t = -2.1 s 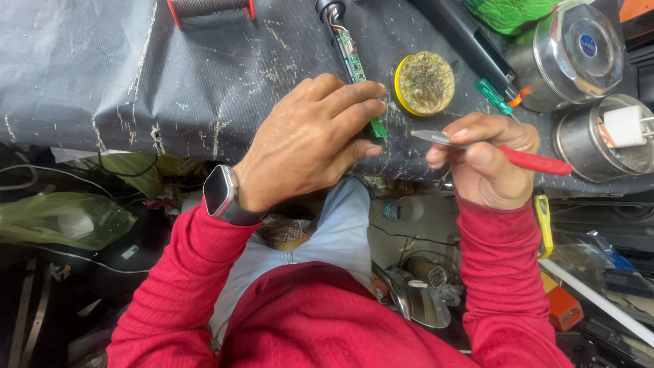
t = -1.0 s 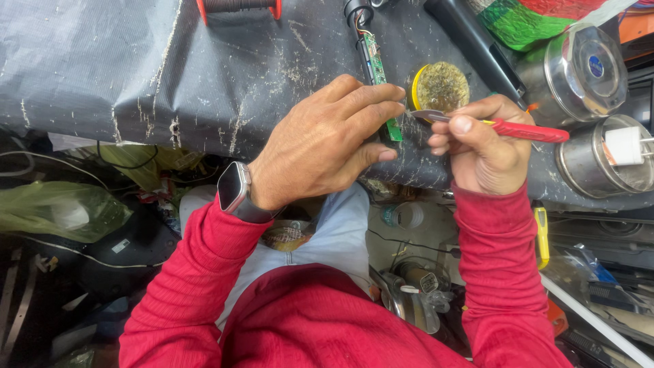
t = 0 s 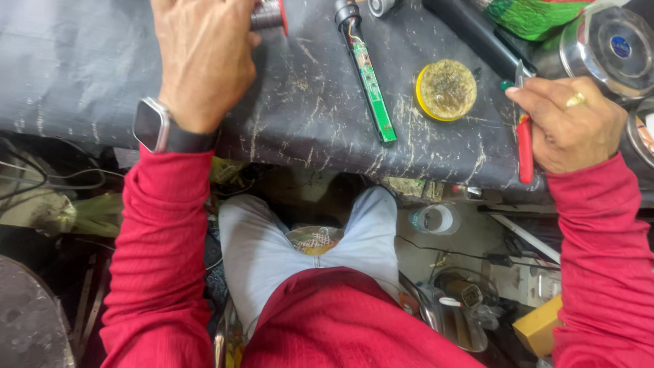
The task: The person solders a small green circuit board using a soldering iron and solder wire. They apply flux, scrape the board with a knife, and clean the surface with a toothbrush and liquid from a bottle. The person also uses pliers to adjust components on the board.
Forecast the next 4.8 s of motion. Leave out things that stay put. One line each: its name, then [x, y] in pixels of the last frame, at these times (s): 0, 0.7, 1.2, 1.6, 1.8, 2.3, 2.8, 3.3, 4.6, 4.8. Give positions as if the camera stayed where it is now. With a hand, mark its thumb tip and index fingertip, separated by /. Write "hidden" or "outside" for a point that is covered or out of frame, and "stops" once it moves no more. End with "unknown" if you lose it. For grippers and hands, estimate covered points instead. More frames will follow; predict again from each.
red-handled knife: [524, 125] [506, 118] stops
red spool of solder wire: [283, 58] [289, 109] [350, 145] [343, 153] [345, 160] [342, 158] [342, 157] [346, 157] [353, 149] [353, 150]
yellow soldering iron: [582, 211] [582, 211] [556, 223] [539, 231] [493, 181] [475, 172] [470, 175] [469, 177] [460, 175] [460, 175]
right hand: [535, 103]/[514, 93] [591, 233]/[560, 218] [611, 252]/[608, 246] [546, 243]/[551, 236] [504, 187]/[506, 176] [485, 183]/[495, 169] [474, 186]/[489, 167] [474, 187]/[486, 169] [463, 186]/[478, 168] [463, 186]/[478, 168]

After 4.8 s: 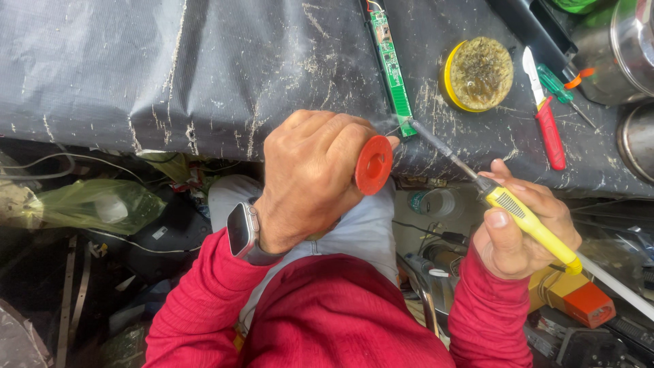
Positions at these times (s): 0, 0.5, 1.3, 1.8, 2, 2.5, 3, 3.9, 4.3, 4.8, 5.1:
red spool of solder wire: [371, 165] [383, 161] [373, 160] [371, 160] [372, 162] [371, 162] [366, 165] [208, 15] outside outside outside
yellow soldering iron: [496, 194] [495, 195] [496, 193] [506, 191] [509, 191] [508, 187] [534, 188] [598, 267] [621, 276] [632, 280] outside
left hand: [393, 144]/[368, 148] [390, 139]/[374, 143] [393, 142]/[365, 145] [392, 143]/[365, 145] [394, 144]/[367, 146] [394, 143]/[367, 145] [394, 147]/[367, 146] [276, 61]/[249, 33] outside [141, 37]/[65, 13] [381, 70]/[353, 46]
right hand: [499, 209]/[519, 187] [501, 210]/[521, 187] [505, 208]/[527, 187] [522, 204]/[539, 186] [523, 204]/[540, 187] [524, 200]/[541, 181] [547, 205]/[561, 185] [534, 266]/[585, 270] unknown

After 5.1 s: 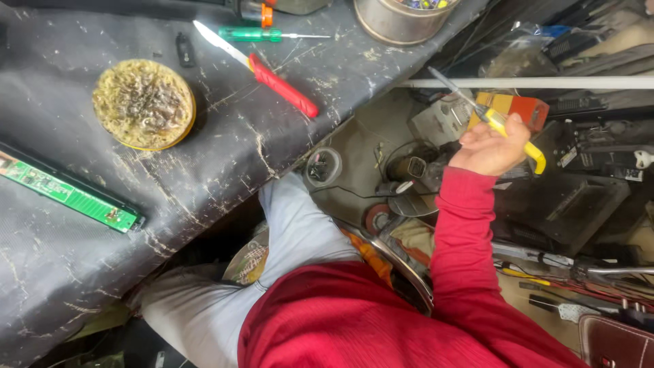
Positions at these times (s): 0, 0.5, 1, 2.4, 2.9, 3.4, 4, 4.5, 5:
yellow soldering iron: [490, 116] [420, 124] [420, 124] [420, 124] hidden hidden hidden hidden hidden
green circuit board in black holder: [46, 184] [46, 184] [46, 184] outside hidden hidden outside outside outside
left hand: [74, 165]/[31, 165] [17, 197]/outside [43, 195]/outside [16, 254]/outside [17, 255]/outside [23, 257]/outside [23, 256]/outside [22, 252]/outside [14, 258]/outside
right hand: [521, 119]/[511, 117] [441, 110]/[413, 129] [207, 128]/[191, 73] [16, 142]/[39, 144] outside outside outside outside outside

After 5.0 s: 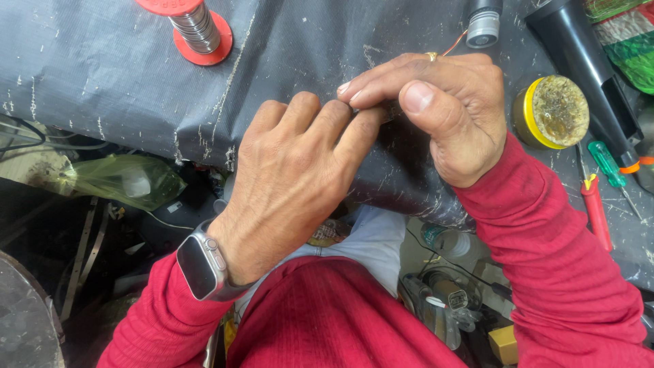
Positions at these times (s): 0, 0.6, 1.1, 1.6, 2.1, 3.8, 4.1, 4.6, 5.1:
green circuit board in black holder: [366, 123] [375, 118] [401, 102] [404, 107] hidden [362, 108] stops
left hand: [349, 147]/[368, 109] [348, 149]/[357, 105] [375, 135]/[383, 122] [368, 127]/[390, 114] [369, 131]/[393, 114] outside outside outside unknown
right hand: [413, 91]/[367, 102] [408, 95]/[408, 79] [437, 66]/[390, 74] [425, 61]/[387, 74] [420, 71]/[376, 75] [447, 128]/[420, 115] unknown

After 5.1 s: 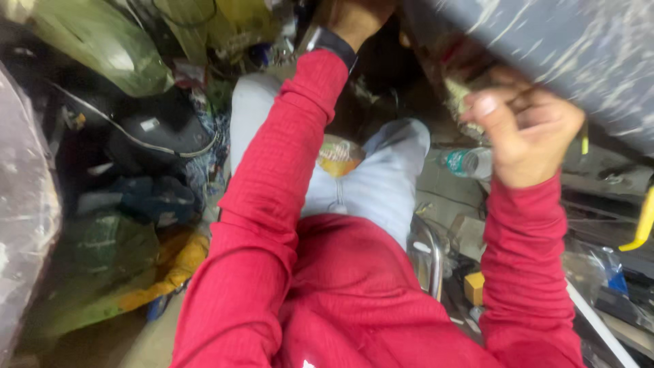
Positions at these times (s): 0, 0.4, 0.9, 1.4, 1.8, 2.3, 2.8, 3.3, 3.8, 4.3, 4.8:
white plastic bottle with yellow label: hidden hidden [390, 193] [407, 240] [430, 200] [504, 183] outside outside outside outside outside
small white bottle cap: hidden hidden [393, 166] [438, 222] [444, 196] [487, 158] outside outside hidden hidden hidden
right hand: [486, 100]/[495, 81] [403, 143]/[412, 117] [381, 230]/[388, 157] [408, 269]/[387, 206] [398, 230]/[439, 159] [465, 201]/[574, 138] [632, 51]/outside outside outside outside outside

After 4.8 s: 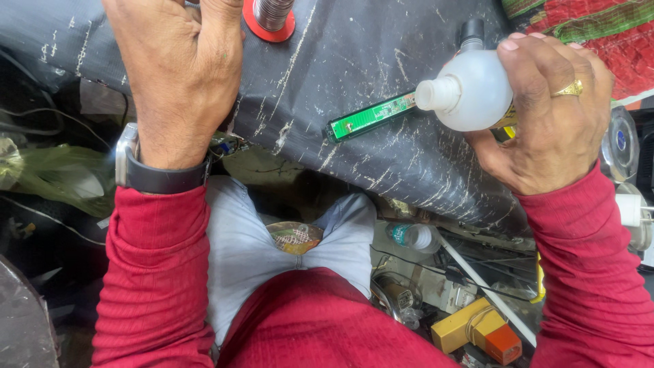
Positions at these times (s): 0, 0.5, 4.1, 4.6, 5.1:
white plastic bottle with yellow label: [474, 90] [471, 92] [528, 223] [504, 239] hidden
right hand: [478, 115]/[511, 57] [480, 116]/[511, 62] [499, 272]/[532, 226] [489, 261]/[515, 223] [368, 79]/[375, 63]

